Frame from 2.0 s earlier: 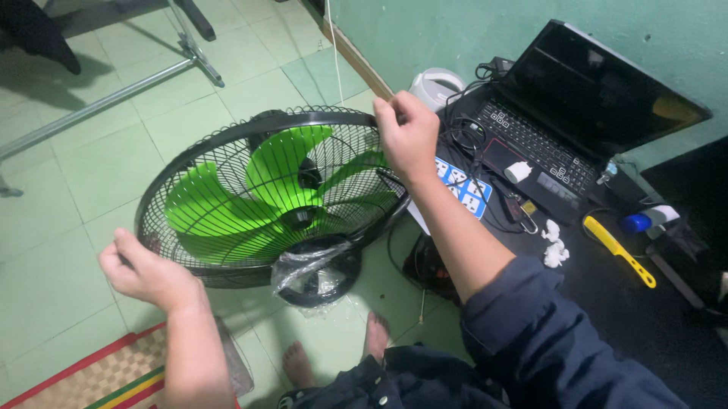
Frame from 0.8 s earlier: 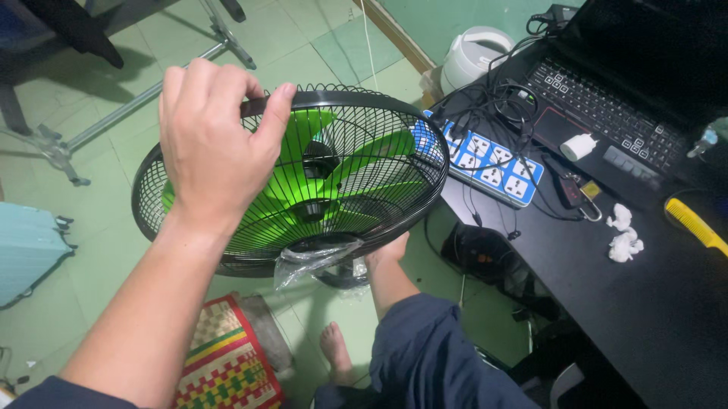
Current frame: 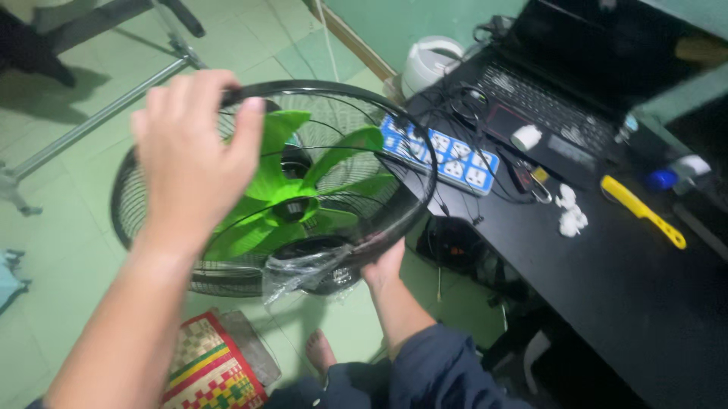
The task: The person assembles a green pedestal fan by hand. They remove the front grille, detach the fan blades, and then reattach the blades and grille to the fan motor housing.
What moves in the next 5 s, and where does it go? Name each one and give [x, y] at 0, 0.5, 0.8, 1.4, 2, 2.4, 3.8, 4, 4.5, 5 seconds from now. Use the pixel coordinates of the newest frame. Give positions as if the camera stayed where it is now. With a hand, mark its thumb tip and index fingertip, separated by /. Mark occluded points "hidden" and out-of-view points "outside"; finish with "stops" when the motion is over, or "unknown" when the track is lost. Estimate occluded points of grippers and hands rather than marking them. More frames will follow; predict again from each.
black wire front fan grille: [293, 222] [305, 303] [350, 335] [424, 317] [574, 288] [646, 311] [660, 310] [653, 304] [659, 308] [677, 309]
left hand: [250, 112]/[231, 101] [215, 252]/[221, 244] [249, 267]/[262, 264] [290, 252]/[309, 258] [458, 204]/[456, 206] [565, 214]/[559, 216] [591, 201]/[573, 199] [586, 200]/[568, 198] [547, 223]/[542, 230] [550, 249]/[540, 251]
right hand: [400, 226]/[381, 233] [445, 217]/[438, 224] [491, 235]/[465, 216] [569, 242]/[544, 222] outside [641, 297]/[661, 279] [641, 297]/[678, 297] [634, 307]/[671, 306] [591, 296]/[616, 292] [556, 270]/[553, 263]

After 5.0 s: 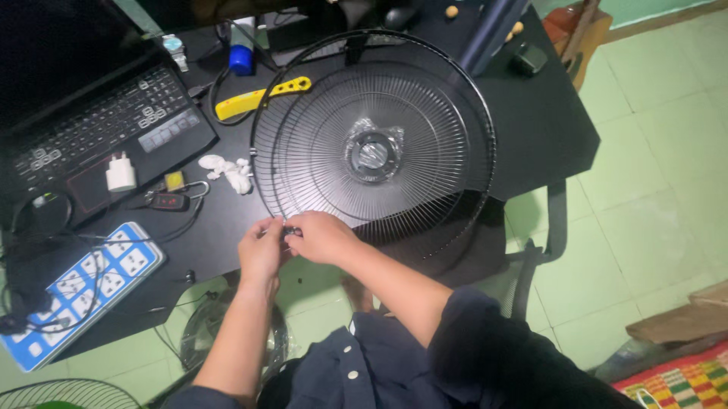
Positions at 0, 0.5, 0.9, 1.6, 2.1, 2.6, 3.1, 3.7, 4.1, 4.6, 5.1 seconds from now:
black wire front fan grille: [373, 153] [381, 159] [375, 148] [362, 142] [363, 146] [368, 151] [374, 151] [385, 141] [382, 149] [384, 147] [381, 155]
left hand: [279, 219]/[281, 222] [268, 192]/[269, 200] [254, 166]/[251, 163] [244, 161]/[238, 165] [243, 176]/[235, 177] [253, 190]/[241, 189] [265, 199]/[264, 208] [305, 218]/[309, 225] [278, 186]/[282, 188] [281, 194]/[276, 199] [279, 196]/[280, 207]
right hand: [290, 239]/[289, 228] [386, 175]/[391, 172] [467, 150]/[486, 138] [477, 158]/[471, 163] [472, 182]/[463, 189] [478, 183]/[474, 187] [482, 199]/[471, 200] [323, 244]/[315, 260] [297, 220]/[301, 214] [295, 227]/[302, 228] [298, 226]/[307, 234]

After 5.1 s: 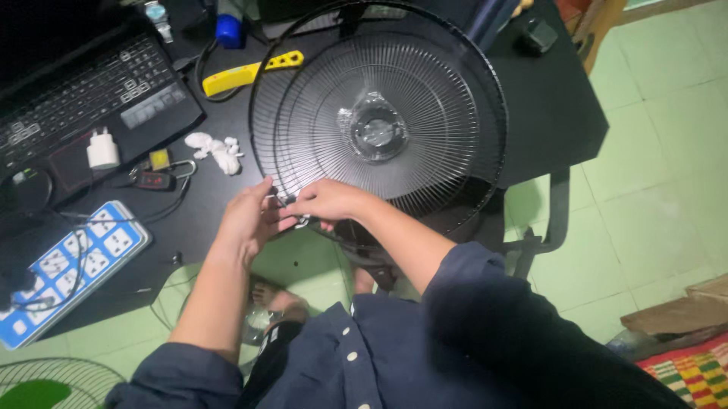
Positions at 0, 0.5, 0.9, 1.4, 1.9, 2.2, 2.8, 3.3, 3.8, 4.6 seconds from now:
black wire front fan grille: [378, 128] [374, 125] [368, 127] [369, 130] [364, 134] [365, 136] [304, 308] stops
green fan blades: [51, 390] [51, 390] [51, 390] [51, 390] [51, 390] [51, 390] [51, 390] [51, 390] [51, 390] outside
pedestal fan body with rear grille: [63, 381] [63, 381] [63, 381] [63, 381] [63, 381] [63, 381] [63, 381] [63, 381] [63, 381] outside
left hand: [270, 176]/[272, 187] [275, 185]/[276, 192] [280, 197]/[275, 192] [291, 218]/[292, 214] [288, 219]/[286, 217] [286, 217]/[284, 216] [194, 241]/[203, 232] outside outside outside
right hand: [291, 207]/[302, 215] [294, 206]/[305, 212] [299, 214]/[299, 214] [304, 218]/[297, 215] [306, 226]/[296, 218] [303, 227]/[294, 218] [195, 230]/[191, 218] outside outside outside

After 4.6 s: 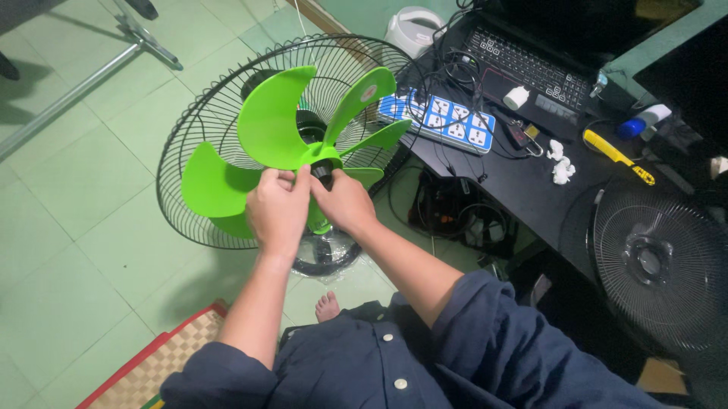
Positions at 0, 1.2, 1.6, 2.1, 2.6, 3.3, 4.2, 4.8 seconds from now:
green fan blades: [317, 162] [330, 160] [328, 159] [327, 159] [330, 158] [328, 157] [329, 153] [331, 152]
black blade locking cap: [324, 170] [339, 167] [337, 164] [337, 166] [338, 163] [338, 161] stops
left hand: [307, 168]/[292, 180] [326, 167]/[316, 191] [322, 166]/[318, 192] [323, 166]/[317, 193] [323, 165]/[318, 174] [314, 171]/[305, 167] [318, 165]/[310, 166] [320, 164]/[313, 169]
right hand: [308, 176]/[330, 186] [319, 179]/[340, 185] [319, 177]/[337, 181] [320, 179]/[335, 181] [320, 178]/[339, 183] [321, 176]/[342, 177] [323, 169]/[338, 175] [324, 167]/[333, 183]

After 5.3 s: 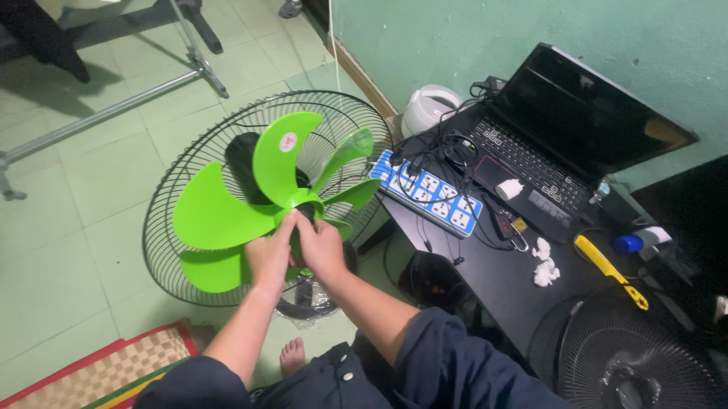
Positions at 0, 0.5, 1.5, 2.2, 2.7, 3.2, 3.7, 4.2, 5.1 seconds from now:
right hand: [300, 216]/[296, 231] [297, 222]/[317, 225] [300, 221]/[316, 224] [297, 227]/[323, 228] [299, 225]/[319, 227] [296, 227]/[321, 228] [294, 227]/[319, 220] [297, 224]/[320, 229] [295, 230]/[319, 224]

